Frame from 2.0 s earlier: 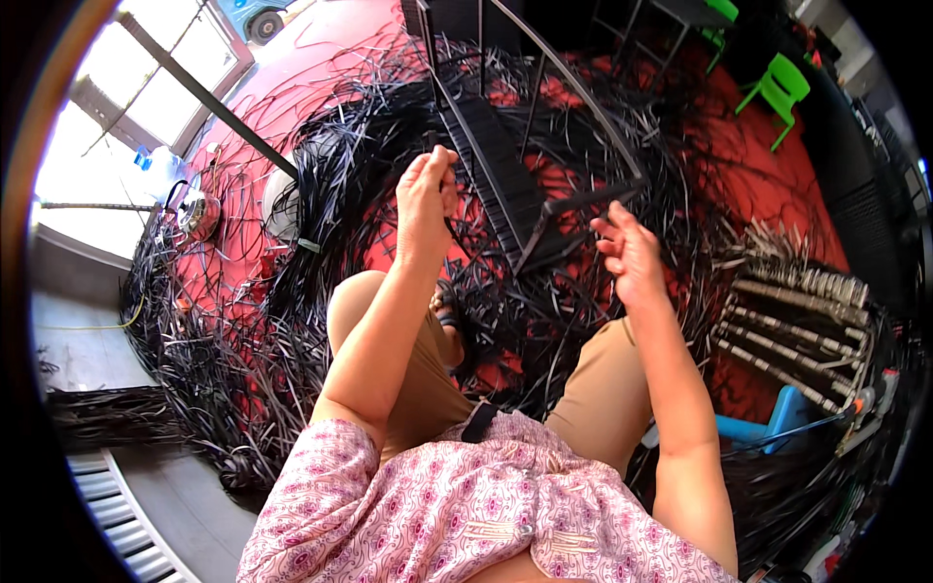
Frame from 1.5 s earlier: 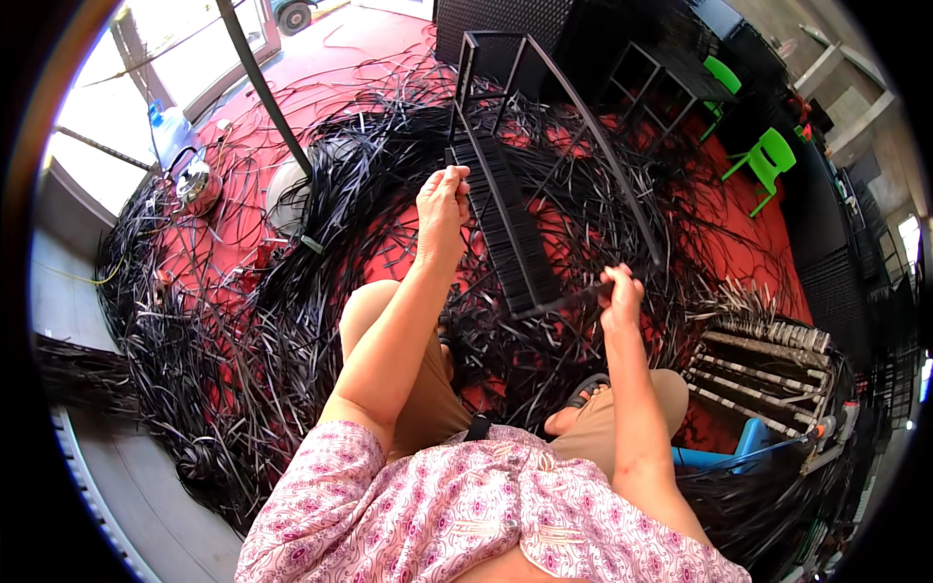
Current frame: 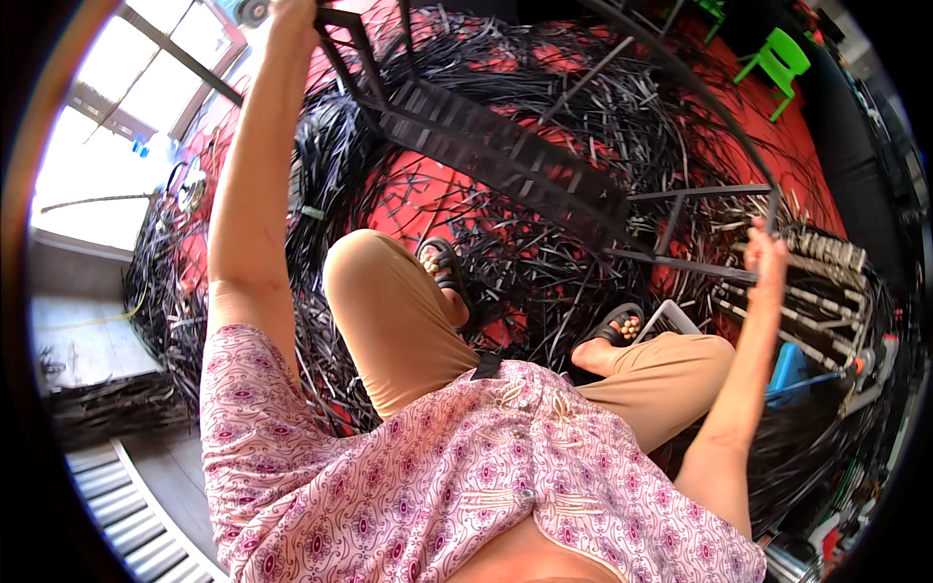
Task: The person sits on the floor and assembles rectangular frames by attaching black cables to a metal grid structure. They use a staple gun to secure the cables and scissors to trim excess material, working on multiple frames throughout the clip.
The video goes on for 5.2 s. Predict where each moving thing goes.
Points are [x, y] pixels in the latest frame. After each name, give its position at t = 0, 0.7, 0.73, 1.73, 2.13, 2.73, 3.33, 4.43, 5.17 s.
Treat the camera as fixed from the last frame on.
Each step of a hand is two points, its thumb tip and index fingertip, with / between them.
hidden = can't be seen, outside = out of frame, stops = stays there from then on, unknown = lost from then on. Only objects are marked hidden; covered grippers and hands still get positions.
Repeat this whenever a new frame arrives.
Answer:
black metal frame with woven panel: [525, 153] [552, 207] stops
black plastic rattan strip: hidden [361, 134] [364, 130] [544, 166] [570, 178] [598, 164] [577, 178] [568, 174] [560, 170]
left hand: outside [362, 103]/[375, 99] [365, 97]/[377, 92] [549, 151]/[556, 157] [569, 170]/[576, 177] [576, 167]/[583, 168] [575, 169]/[574, 172] [567, 162]/[564, 159] [552, 154]/[551, 156]
right hand: [752, 227]/[753, 221] [776, 182]/[770, 184] [769, 178]/[758, 181] [571, 179]/[558, 157] [634, 148]/[618, 136] [619, 153]/[607, 149] [583, 168]/[576, 166] [573, 188]/[570, 168] [575, 176]/[569, 180]

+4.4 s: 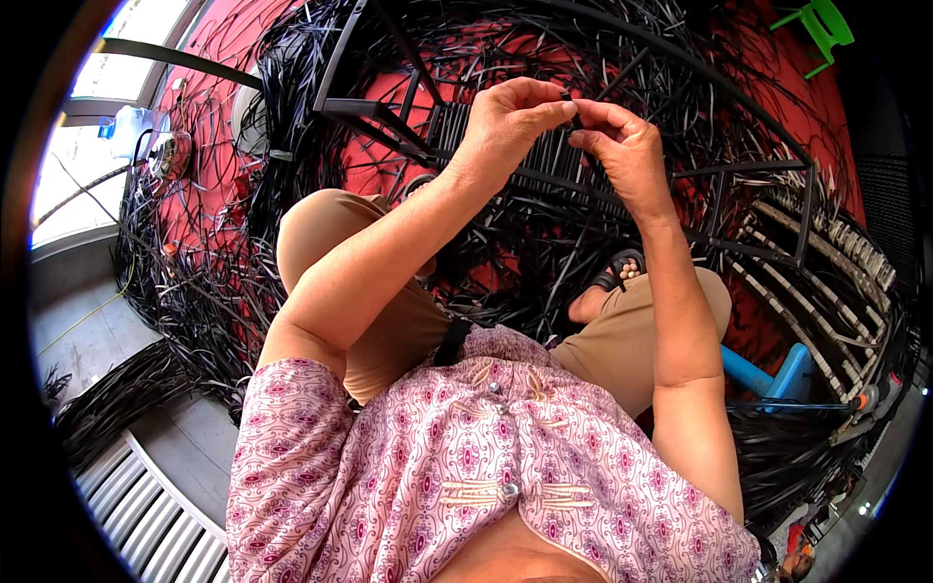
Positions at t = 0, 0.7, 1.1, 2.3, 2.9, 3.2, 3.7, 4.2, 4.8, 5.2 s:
black plastic rattan strip: [571, 117] [559, 112] [506, 110] [384, 102] [386, 103] [386, 101] [392, 101] [347, 88] [325, 88] [351, 75]
left hand: [569, 103]/[566, 97] [548, 91]/[548, 92] [475, 96]/[470, 87] [358, 102]/[344, 84] [356, 101]/[352, 82] [355, 101]/[353, 90] [346, 100]/[352, 89] [308, 92]/[311, 92] [296, 87]/[307, 86] [306, 82]/[311, 82]
right hand: [577, 135]/[574, 108] [580, 122]/[572, 125] [529, 123]/[522, 127] [410, 110]/[426, 116] [415, 105]/[425, 112] [413, 107]/[426, 113] [602, 25]/[600, 5] [707, 336]/[708, 329] [628, 335]/[635, 321] [779, 437]/[786, 417]

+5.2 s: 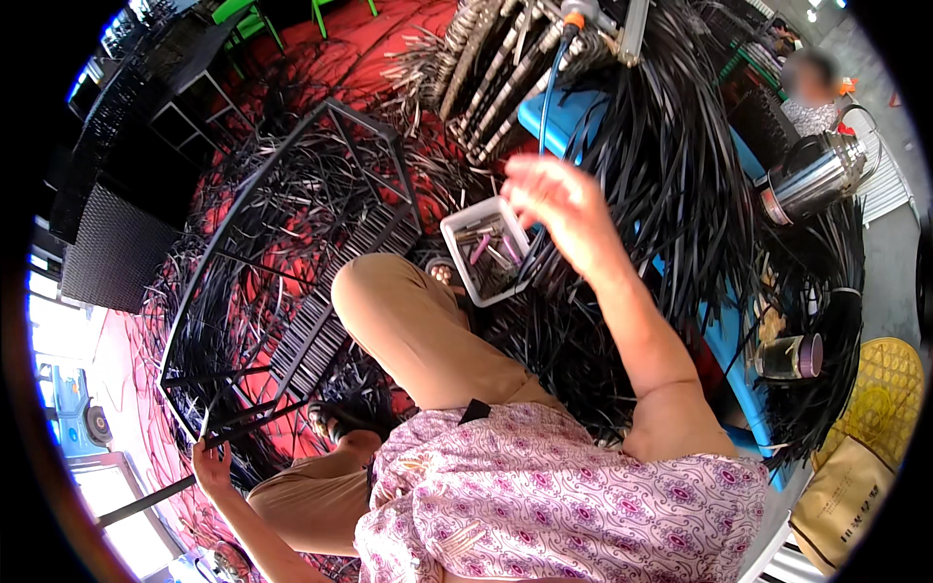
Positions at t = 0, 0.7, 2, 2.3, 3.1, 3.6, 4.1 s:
black plastic rattan strip: [207, 417] [213, 408] [178, 415] stops
gray pneumatic staple gun: [606, 20] outside [170, 403] stops
left hand: [197, 443]/[200, 440] [199, 433]/[199, 430] [203, 421]/[201, 415] stops
right hand: [520, 180]/[512, 164] outside [185, 420]/[178, 406] [186, 420]/[179, 406] [187, 421]/[180, 410] stops

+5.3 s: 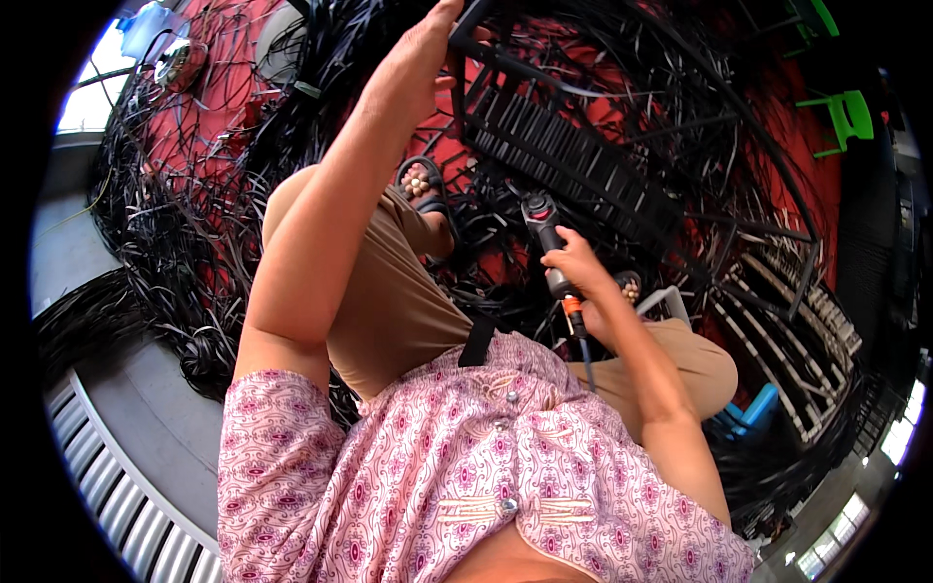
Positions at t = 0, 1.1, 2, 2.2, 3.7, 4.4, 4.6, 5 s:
black plastic rattan strip: [503, 61] [506, 69] [506, 89] [502, 92] [479, 78] [483, 82] stops
left hand: outside/[486, 30] [446, 6]/[469, 27] [506, 62]/[491, 22] [510, 73]/[491, 36] [494, 101]/[478, 93] [502, 99]/[490, 95] [503, 99]/[492, 94] [503, 100]/[498, 98]
right hand: [549, 257]/[560, 224] [550, 85]/[551, 80] [531, 108]/[514, 117] [516, 105]/[502, 111] [500, 100]/[489, 98] stops

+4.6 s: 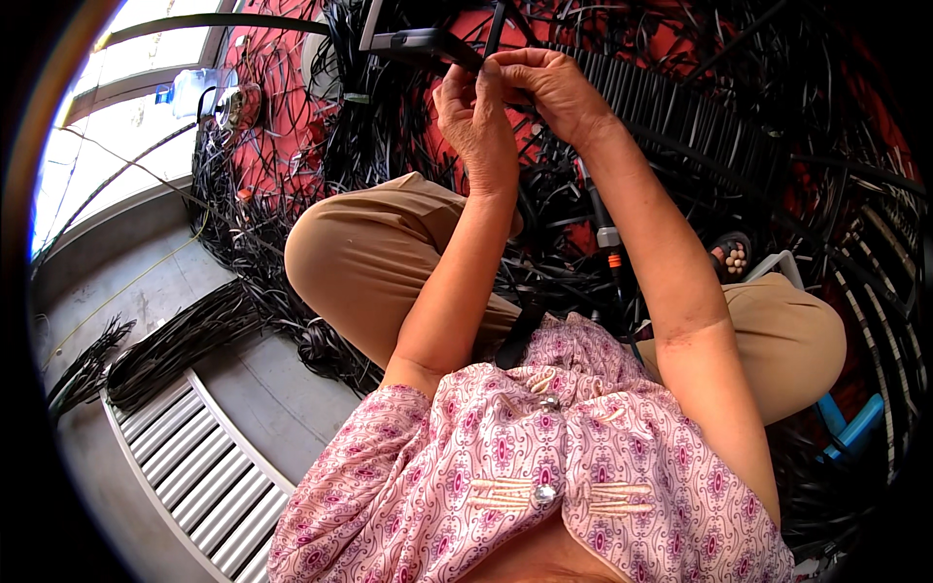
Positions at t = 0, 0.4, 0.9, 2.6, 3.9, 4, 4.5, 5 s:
black metal frame with woven panel: [671, 109] [671, 109] [671, 109] [660, 73] [659, 44] [653, 43] [664, 64] [662, 67]
black plastic rattan strip: [466, 55] [466, 58] [464, 50] outside outside stops
gray pneumatic staple gun: [602, 211] [602, 211] [602, 211] [782, 10] outside outside outside outside
left hand: [487, 65]/[483, 62] [486, 67]/[489, 64] [490, 64]/[489, 56] outside outside stops
right hand: [498, 65]/[488, 62] [497, 69]/[489, 66] [501, 68]/[494, 65] [822, 195]/[766, 42] outside outside outside outside

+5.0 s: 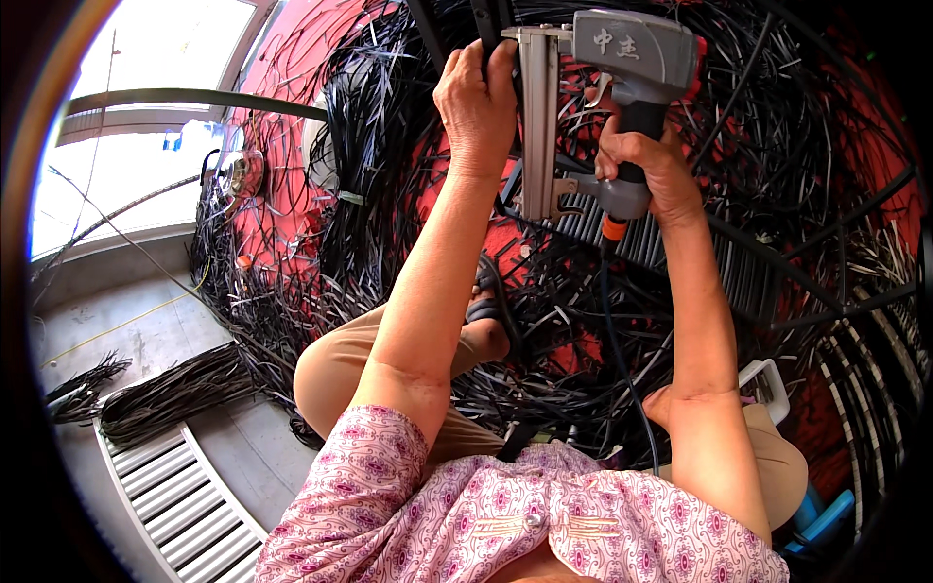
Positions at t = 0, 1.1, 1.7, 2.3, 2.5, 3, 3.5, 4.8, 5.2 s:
black metal frame with woven panel: [649, 230] [654, 236] [648, 229] [648, 234] [654, 233] [656, 241] [656, 253] [692, 266] [681, 274]
black plastic rattan strip: [487, 29] [477, 27] [479, 30] [476, 35] [482, 32] [466, 91] [463, 135] hidden hidden
gray pneumatic staple gun: [609, 96] [633, 98] [614, 84] [610, 85] [652, 122] [564, 337] [567, 314] [577, 343] [577, 343]
left hand: [506, 50]/[494, 48] [504, 57]/[488, 60] [500, 63]/[487, 61] [498, 64]/[485, 63] [508, 66]/[488, 67] [495, 130]/[480, 135] [486, 172]/[473, 169] [464, 178]/[455, 163] [443, 186]/[416, 171]
right hand: [616, 139]/[610, 138] [637, 143]/[626, 141] [619, 126]/[611, 122] [609, 124]/[606, 129] [641, 176]/[631, 152] [567, 363]/[567, 331] [573, 343]/[565, 318] [722, 384]/[724, 382] [728, 386]/[728, 388]

